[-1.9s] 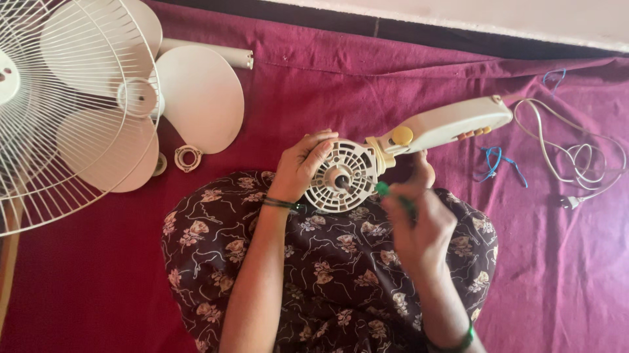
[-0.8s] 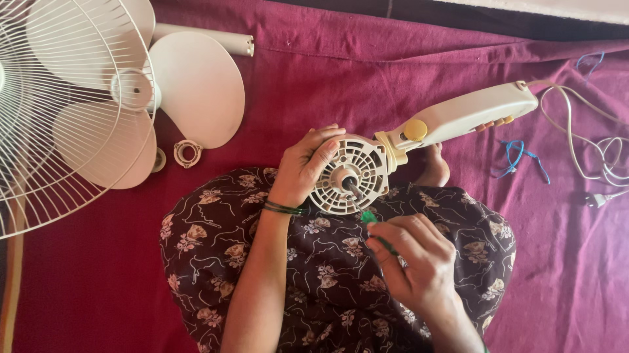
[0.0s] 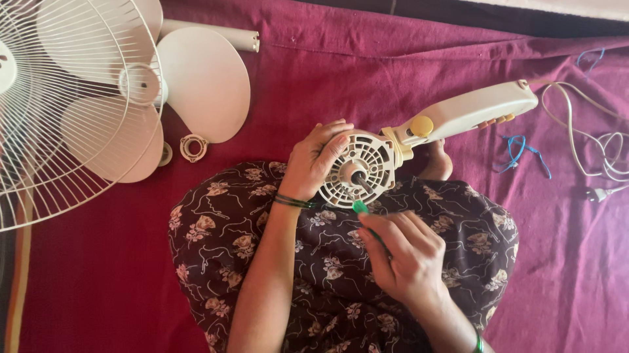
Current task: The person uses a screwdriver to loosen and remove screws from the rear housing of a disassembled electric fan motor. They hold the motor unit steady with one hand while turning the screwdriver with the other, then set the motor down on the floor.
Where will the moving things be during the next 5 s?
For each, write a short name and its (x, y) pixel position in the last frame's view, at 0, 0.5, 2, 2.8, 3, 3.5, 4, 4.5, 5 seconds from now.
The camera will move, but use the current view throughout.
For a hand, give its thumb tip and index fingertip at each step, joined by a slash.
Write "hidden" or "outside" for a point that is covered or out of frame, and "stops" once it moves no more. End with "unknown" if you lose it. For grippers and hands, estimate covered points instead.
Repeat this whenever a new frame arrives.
green-handled screwdriver: (363, 212) (354, 204) (349, 200) (404, 202) (400, 199) (389, 196) (388, 195) (391, 196) (413, 192)
right hand: (362, 228)/(364, 216) (350, 216)/(356, 203) (349, 210)/(353, 204) (409, 207)/(418, 198) (401, 207)/(409, 196) (386, 205)/(395, 194) (386, 203)/(396, 193) (386, 204)/(395, 192) (418, 202)/(433, 195)

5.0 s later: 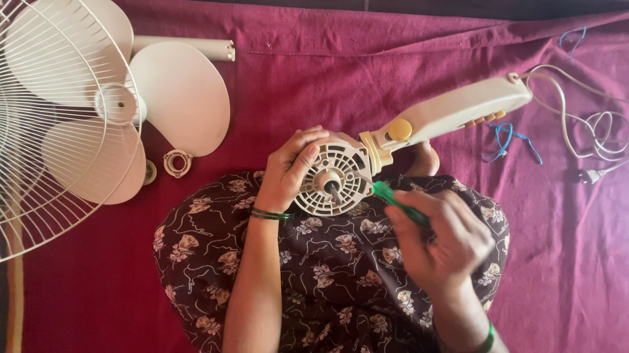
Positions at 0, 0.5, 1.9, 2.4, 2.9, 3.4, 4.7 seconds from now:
green-handled screwdriver: (387, 194) (359, 187) (343, 208) (321, 194) (314, 192) (347, 195) (382, 106)
left hand: (314, 146)/(326, 137) (319, 149)/(330, 139) (323, 151)/(335, 143) (321, 149)/(335, 141) (321, 149)/(335, 141) (323, 147)/(336, 139) (358, 213)/(350, 147)
right hand: (393, 203)/(407, 195) (363, 199)/(369, 188) (352, 218)/(357, 207) (329, 208)/(328, 198) (323, 203)/(318, 194) (363, 198)/(373, 189) (384, 120)/(373, 112)

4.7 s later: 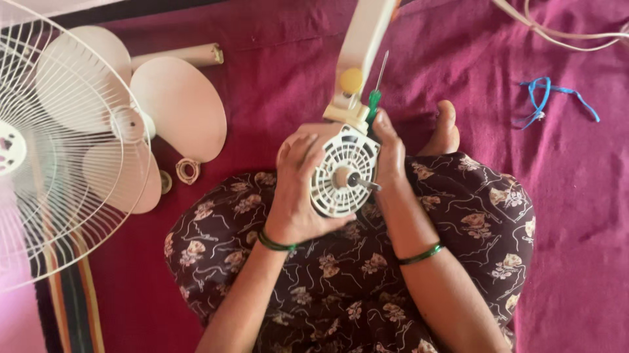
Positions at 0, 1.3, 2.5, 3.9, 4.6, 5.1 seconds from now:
cream fan motor unit with control column: (346, 153) (364, 145) (351, 143) (349, 149) stops
green-handled screwdriver: (374, 99) (410, 114) (384, 138) (354, 179) (382, 161) (388, 170)
left hand: (356, 215)/(323, 149) (338, 216)/(334, 121) (363, 176)/(315, 115) (356, 192)/(318, 114) (355, 187)/(307, 112) (342, 162)/(305, 107)
right hand: (379, 113)/(365, 106) (417, 127)/(404, 121) (397, 158)/(396, 151) (364, 184)/(374, 168) (402, 159)/(408, 141) (410, 170)/(419, 153)

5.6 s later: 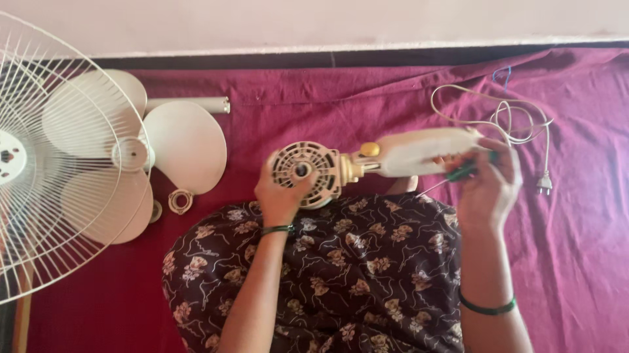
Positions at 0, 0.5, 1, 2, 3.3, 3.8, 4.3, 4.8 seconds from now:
cream fan motor unit with control column: (326, 172) (294, 159) (299, 156) (304, 140) (365, 63) (354, 39) (335, 28) (308, 30)
green-handled screwdriver: (456, 175) (384, 140) (405, 137) stops
left hand: (314, 170)/(281, 150) (271, 156)/(254, 148) (276, 158)/(248, 151) (293, 166)/(255, 135) (362, 113)/(434, 62) (378, 58)/(409, 23) (340, 16)/outside (298, 11)/outside
right hand: (480, 151)/(482, 139) (382, 145)/(380, 138) (411, 100)/(397, 88) (433, 105)/(387, 87) (355, 113)/(331, 86) (353, 108)/(311, 102) (418, 85)/(417, 52) (373, 95)/(378, 81)

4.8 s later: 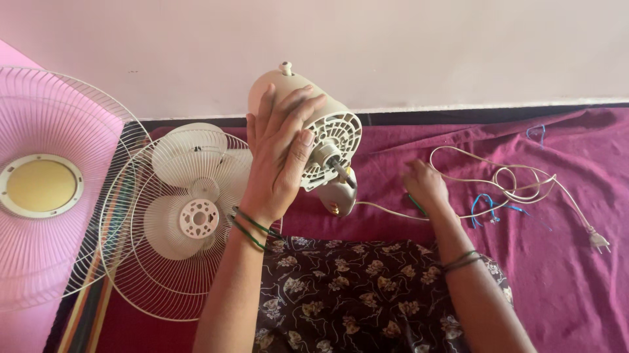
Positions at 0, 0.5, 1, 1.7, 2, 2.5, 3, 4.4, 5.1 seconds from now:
cream fan motor unit with control column: (316, 139) (323, 141) (321, 137) (325, 139) (324, 140) (326, 141) (329, 139) (325, 136) (322, 139)
green-handled screwdriver: (417, 203) (415, 190) (498, 165) (465, 126) (456, 131) (470, 127) (463, 124) (387, 148) (391, 149)
left hand: (306, 132)/(321, 103) (309, 142)/(316, 93) (303, 123)/(312, 92) (292, 125)/(311, 101) (288, 121)/(309, 102) (286, 123)/(311, 102) (292, 123)/(314, 103) stops
right hand: (402, 172)/(407, 159) (411, 186)/(420, 182) (513, 172)/(500, 176) (393, 176)/(406, 165) (392, 179)/(401, 166) (400, 173)/(406, 164) (398, 168)/(400, 158) (366, 188)/(374, 177) (368, 183)/(372, 168)

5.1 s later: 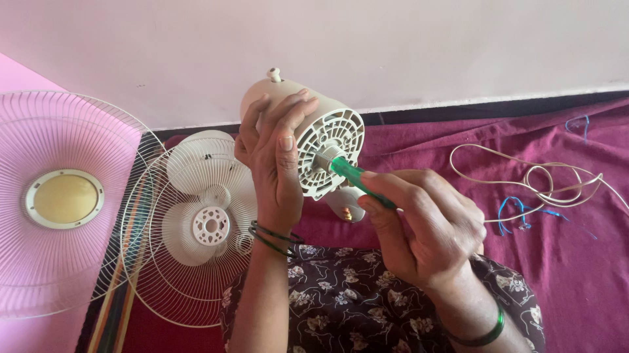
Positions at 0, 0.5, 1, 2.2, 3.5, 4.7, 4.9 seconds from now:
cream fan motor unit with control column: (317, 145) (313, 140) (306, 139) (306, 138) (319, 139) stops
green-handled screwdriver: (345, 169) (404, 203) (352, 182) (339, 170) (353, 183) (352, 177) (353, 176)
left hand: (285, 134)/(313, 105) (290, 121)/(301, 99) (284, 113)/(278, 93) (272, 112)/(276, 92) (291, 113)/(293, 94) (301, 125)/(302, 105) (293, 126)/(305, 98)
right hand: (365, 191)/(367, 175) (441, 226)/(457, 213) (364, 211)/(375, 199) (357, 200)/(353, 184) (365, 209)/(361, 197) (366, 198)/(369, 185) (372, 197)/(375, 184)

